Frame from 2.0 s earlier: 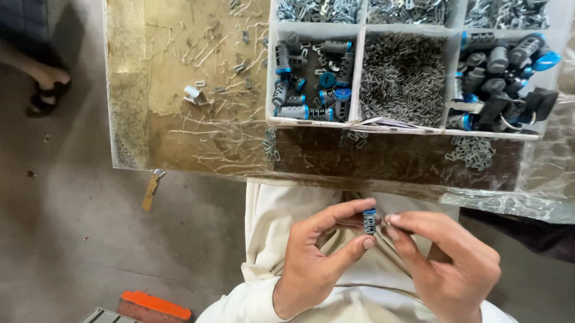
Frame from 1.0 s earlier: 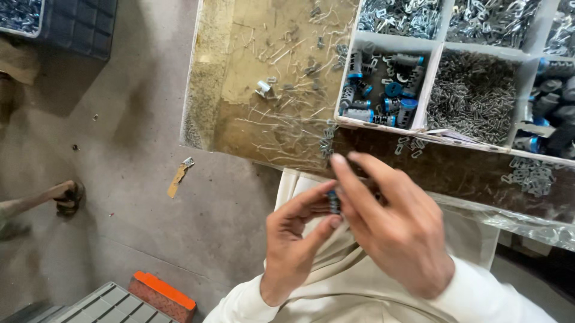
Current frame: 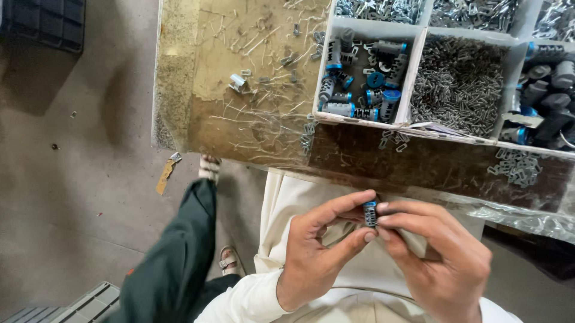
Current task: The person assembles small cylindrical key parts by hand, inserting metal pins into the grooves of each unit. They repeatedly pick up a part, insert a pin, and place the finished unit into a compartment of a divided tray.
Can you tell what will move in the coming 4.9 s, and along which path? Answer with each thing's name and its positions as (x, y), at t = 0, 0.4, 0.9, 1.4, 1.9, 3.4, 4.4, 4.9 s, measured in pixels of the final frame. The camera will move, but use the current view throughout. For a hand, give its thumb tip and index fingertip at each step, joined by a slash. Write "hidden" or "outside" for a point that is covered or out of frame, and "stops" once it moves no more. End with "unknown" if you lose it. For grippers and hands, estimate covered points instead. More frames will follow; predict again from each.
grey lock cylinder with blue cap: (370, 214) (380, 218) (386, 238) (383, 233) (391, 239) hidden hidden hidden
grey lock cylinder with blue cap: hidden hidden hidden hidden hidden (474, 146) (486, 88) (502, 51)
black-headed keys on a ring: (544, 127) (544, 127) (544, 127) (482, 244) (425, 237) hidden hidden hidden
left hand: (373, 234)/(369, 191) (370, 232)/(378, 196) (388, 252)/(386, 227) (382, 246)/(383, 224) (388, 251)/(392, 230) (456, 149)/(459, 131) (467, 127)/(488, 60) (483, 79)/(528, 13)
right hand: (385, 225)/(392, 214) (394, 222)/(399, 203) (487, 203)/(511, 174) (522, 231)/(509, 214) (424, 241)/(425, 219) (532, 199)/(543, 144) (505, 105)/(538, 59) (508, 81)/(518, 51)

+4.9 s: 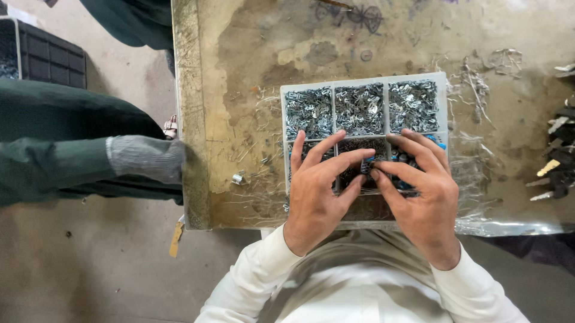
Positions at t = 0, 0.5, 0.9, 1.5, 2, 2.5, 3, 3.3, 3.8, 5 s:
left hand: (363, 178)/(371, 151) (367, 182)/(368, 152) (371, 186)/(367, 157) stops

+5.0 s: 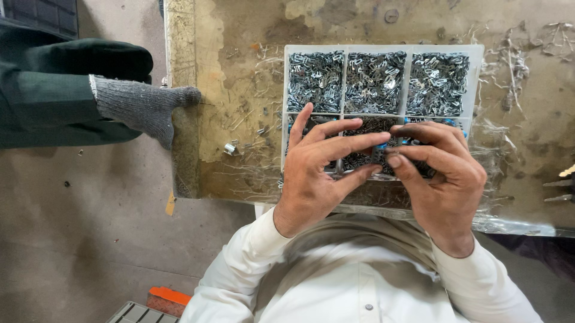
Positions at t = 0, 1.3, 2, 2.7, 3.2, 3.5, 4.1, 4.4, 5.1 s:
right hand: (388, 154)/(394, 142) (387, 158)/(389, 147) (386, 160)/(391, 147) (384, 160)/(392, 153) (384, 161)/(393, 153) (385, 162)/(392, 151) (381, 154)/(386, 143) (385, 159)/(387, 146) (382, 150)/(387, 141)

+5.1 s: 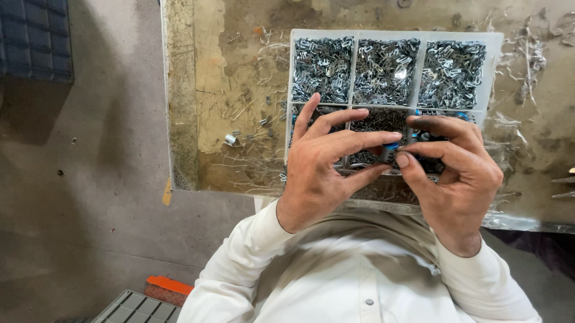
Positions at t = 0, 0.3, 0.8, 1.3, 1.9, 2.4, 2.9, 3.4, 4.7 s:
grey lock cylinder with blue cap: (389, 153) (388, 151) (384, 145) (388, 151) (381, 151) (399, 263) (388, 256) (374, 241) (340, 206)
black-headed keys on a ring: hidden hidden hidden hidden hidden hidden (555, 205) (455, 177) (457, 173)
left hand: (387, 170)/(397, 134) (385, 167)/(394, 129) (383, 159)/(388, 123) (387, 168)/(393, 131) (381, 169)/(383, 132) (393, 280)/(404, 250) (387, 276)/(392, 242) (376, 262)/(378, 224) (341, 222)/(340, 191)
right hand: (398, 150)/(404, 141) (399, 148)/(405, 135) (397, 149)/(403, 140) (399, 154)/(403, 144) (419, 173)/(426, 158) outside outside (445, 179)/(454, 169) (370, 209)/(368, 194)

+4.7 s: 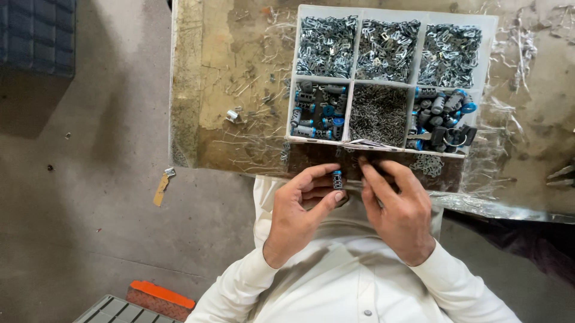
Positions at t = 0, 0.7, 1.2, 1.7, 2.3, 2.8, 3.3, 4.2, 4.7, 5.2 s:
grey lock cylinder with blue cap: (338, 180) (363, 186) (364, 188) (363, 186) (367, 190) (352, 187) (351, 183) (370, 189) (377, 192) (384, 194)
left hand: (340, 195)/(337, 167) (364, 203)/(363, 170) (364, 207)/(363, 174) (364, 204)/(363, 171) (365, 207)/(370, 172) (353, 203)/(351, 170) (354, 201)/(352, 168) (370, 207)/(372, 173) (376, 211)/(378, 180) (382, 212)/(385, 181)
right hand: (367, 184)/(365, 166) (374, 194)/(380, 183) (376, 195)/(383, 182) (386, 197)/(395, 186) (376, 192)/(378, 182) (371, 184)/(375, 166) (373, 189)/(377, 178) (387, 193)/(388, 180) (410, 189)/(414, 173) (396, 202)/(402, 189)

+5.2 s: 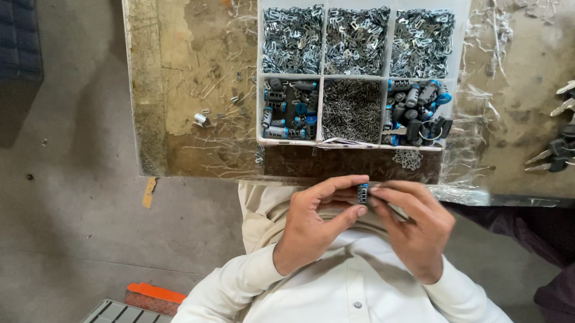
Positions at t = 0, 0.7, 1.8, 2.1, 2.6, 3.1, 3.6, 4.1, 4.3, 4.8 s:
grey lock cylinder with blue cap: (363, 193) (354, 191) (263, 189) (267, 186) (311, 190) (321, 190) (329, 193) (350, 196) stops
left hand: (361, 212)/(363, 180) (351, 209)/(355, 175) (269, 203)/(258, 175) (272, 200)/(262, 173) (313, 207)/(308, 176) (323, 209)/(319, 175) (329, 211)/(327, 177) (350, 215)/(350, 183) (351, 214)/(351, 182) (352, 211)/(351, 178)
right hand: (377, 199)/(382, 186) (365, 197)/(367, 187) (284, 182)/(269, 163) (287, 190)/(281, 175) (323, 195)/(323, 182) (335, 197)/(337, 187) (380, 186)/(380, 172) (398, 184)/(402, 169) (390, 189)/(393, 173) (364, 202)/(370, 189)

